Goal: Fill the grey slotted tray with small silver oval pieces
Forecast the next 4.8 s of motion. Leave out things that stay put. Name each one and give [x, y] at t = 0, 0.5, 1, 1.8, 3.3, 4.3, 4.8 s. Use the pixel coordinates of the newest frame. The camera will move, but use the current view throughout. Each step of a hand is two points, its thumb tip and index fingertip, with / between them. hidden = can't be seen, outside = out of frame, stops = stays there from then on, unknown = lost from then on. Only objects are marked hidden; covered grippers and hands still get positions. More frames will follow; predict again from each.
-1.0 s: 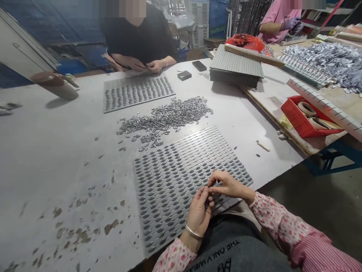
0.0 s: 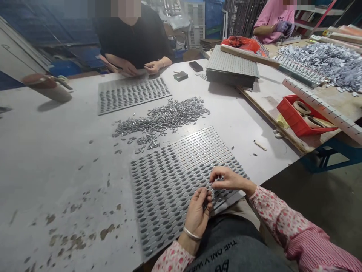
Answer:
left hand: [207, 189]/[205, 191] [206, 191]/[209, 188] [207, 194]/[208, 190] [207, 187]/[209, 185] [206, 192]/[208, 189] [206, 191]/[205, 185] [206, 194]/[207, 187]
right hand: [211, 181]/[212, 178] [215, 170]/[215, 172] [219, 161]/[221, 162] [212, 178]/[212, 178] [225, 158]/[224, 159] [213, 181]/[211, 181] [229, 156]/[228, 156]

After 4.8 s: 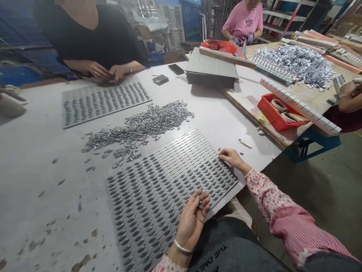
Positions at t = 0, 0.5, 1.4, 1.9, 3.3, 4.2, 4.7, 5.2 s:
handful of silver oval pieces: [201, 203] [200, 209] [204, 201] [204, 199] [205, 193] hidden hidden hidden
right hand: [221, 156]/[219, 156] [218, 161]/[217, 161] [216, 156]/[216, 156] [215, 156]/[215, 156] [212, 174]/[211, 172] [205, 161]/[205, 163] [203, 163]/[203, 163] [202, 168]/[203, 168]

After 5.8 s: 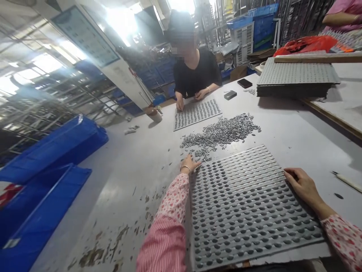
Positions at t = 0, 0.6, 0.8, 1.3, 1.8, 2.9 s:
left hand: [200, 162]/[193, 156] [198, 157]/[196, 156] [198, 156]/[197, 155] [197, 153]/[195, 152] [204, 146]/[205, 147] [228, 214]/[230, 208]
right hand: [285, 172]/[284, 171] [288, 177]/[287, 175] [287, 176]/[285, 173] [287, 166]/[285, 164] [275, 172]/[272, 170] [270, 168]/[268, 166]

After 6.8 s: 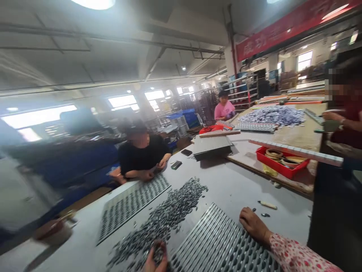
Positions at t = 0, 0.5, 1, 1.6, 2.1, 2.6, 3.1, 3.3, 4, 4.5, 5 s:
handful of silver oval pieces: hidden [199, 261] outside outside outside outside outside outside outside outside outside
right hand: [239, 220]/[239, 226] [225, 229]/[224, 231] [241, 262]/[239, 259] [252, 250]/[254, 253] [249, 243]/[251, 244] [245, 250]/[248, 252] outside outside [250, 232]/[248, 236] [248, 237]/[249, 239] [254, 256]/[255, 261]

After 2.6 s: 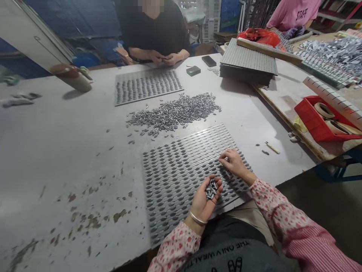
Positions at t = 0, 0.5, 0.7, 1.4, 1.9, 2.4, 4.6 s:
left hand: [210, 178]/[213, 176] [211, 179]/[212, 175] [214, 176]/[214, 172] [215, 181]/[214, 177] [218, 179]/[216, 176] [214, 173]/[215, 170] unknown
right hand: [219, 159]/[220, 161] [214, 177]/[213, 178] [215, 175]/[216, 176] [227, 154]/[224, 154] [225, 155]/[224, 156] [223, 164]/[223, 166] [216, 154]/[215, 151]

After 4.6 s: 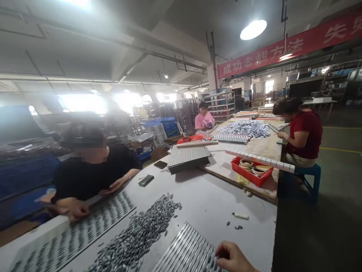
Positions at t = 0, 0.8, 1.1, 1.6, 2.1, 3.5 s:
right hand: [218, 266]/[214, 260] [225, 258]/[223, 255] [228, 245]/[226, 240] [232, 239]/[232, 242] outside outside

